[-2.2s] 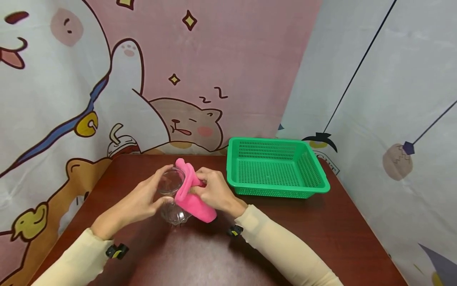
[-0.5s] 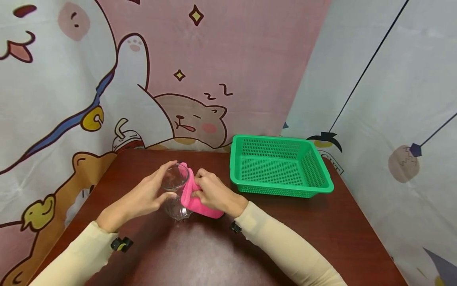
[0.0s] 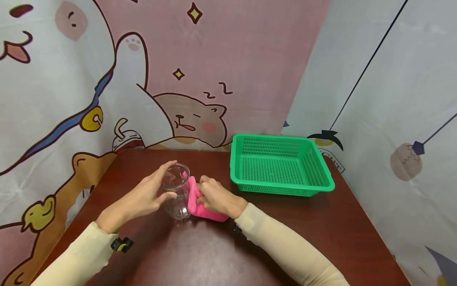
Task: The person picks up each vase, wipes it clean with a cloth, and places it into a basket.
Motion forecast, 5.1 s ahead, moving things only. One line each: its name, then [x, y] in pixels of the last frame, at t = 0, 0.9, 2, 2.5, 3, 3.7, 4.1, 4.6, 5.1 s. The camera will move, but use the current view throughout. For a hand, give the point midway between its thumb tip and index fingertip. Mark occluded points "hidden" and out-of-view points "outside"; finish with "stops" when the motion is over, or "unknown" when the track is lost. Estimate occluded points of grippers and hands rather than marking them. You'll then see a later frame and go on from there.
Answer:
pink cloth: [202, 203] [205, 206] [197, 195] [196, 189] [195, 189] [195, 190] [195, 195] [197, 199] [202, 205]
right hand: [200, 201] [207, 206] [196, 191] [196, 182] [195, 174] [194, 176] [195, 189] [195, 194] [200, 201]

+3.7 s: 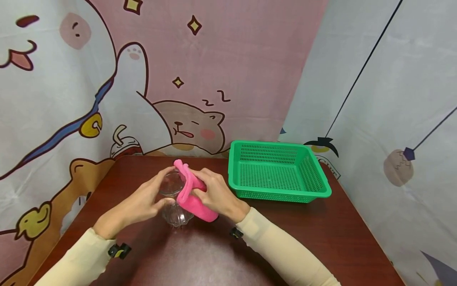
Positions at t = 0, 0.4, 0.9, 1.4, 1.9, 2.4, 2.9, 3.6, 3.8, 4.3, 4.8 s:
pink cloth: [193, 195] [193, 200] [196, 204] [200, 210] [203, 213] [203, 212] [202, 212] [199, 208] [198, 205] [195, 201] [195, 194]
right hand: [193, 181] [193, 194] [193, 199] [198, 207] [203, 212] [205, 213] [201, 209] [195, 200] [194, 198] [193, 194] [195, 186]

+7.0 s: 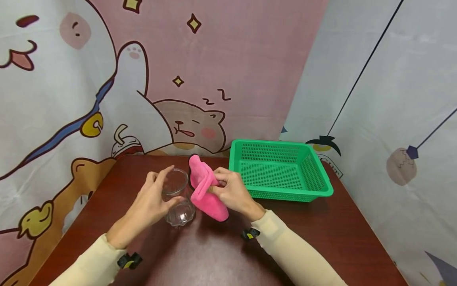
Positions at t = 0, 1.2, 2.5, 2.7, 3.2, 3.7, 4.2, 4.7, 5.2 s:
pink cloth: [206, 191] [201, 197] [194, 200] [194, 201] [196, 204] [202, 211] [205, 214] stops
right hand: [209, 186] [202, 188] [195, 193] [194, 194] [195, 199] [199, 206] [203, 213] stops

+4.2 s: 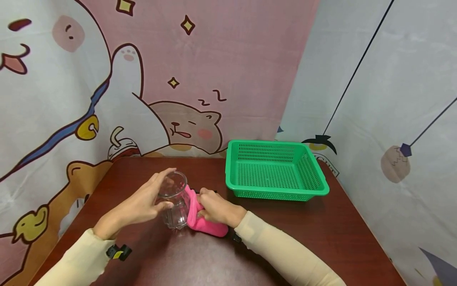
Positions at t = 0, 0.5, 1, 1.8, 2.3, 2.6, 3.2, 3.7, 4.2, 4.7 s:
pink cloth: [202, 215] [202, 216] [202, 216] [199, 212] [194, 203] [193, 200] [192, 196] [191, 198] [192, 203] [197, 211]
right hand: [200, 214] [202, 216] [202, 215] [197, 206] [191, 195] [192, 189] [193, 182] [190, 190] [191, 200] [197, 209]

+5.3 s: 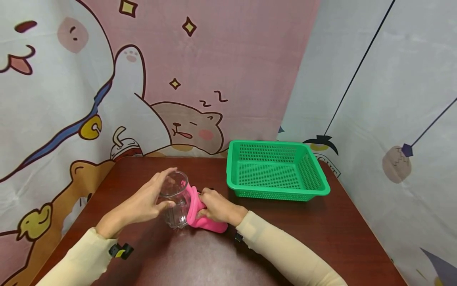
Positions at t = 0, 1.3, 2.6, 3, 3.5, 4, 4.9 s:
pink cloth: [202, 213] [197, 209] [193, 195] [193, 193] [193, 195] [193, 201] [202, 215]
right hand: [201, 213] [194, 202] [192, 183] [192, 181] [192, 187] [192, 197] [203, 214]

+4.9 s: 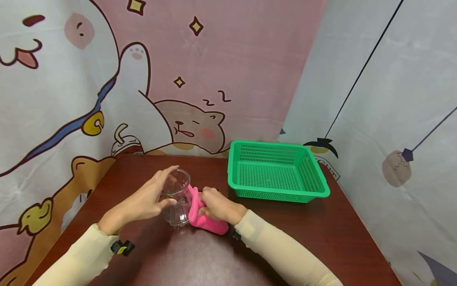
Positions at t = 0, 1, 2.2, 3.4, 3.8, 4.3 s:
pink cloth: [203, 214] [203, 214] [197, 205] [195, 199] [194, 198] [195, 193]
right hand: [204, 213] [205, 213] [194, 198] [193, 193] [195, 190] [196, 183]

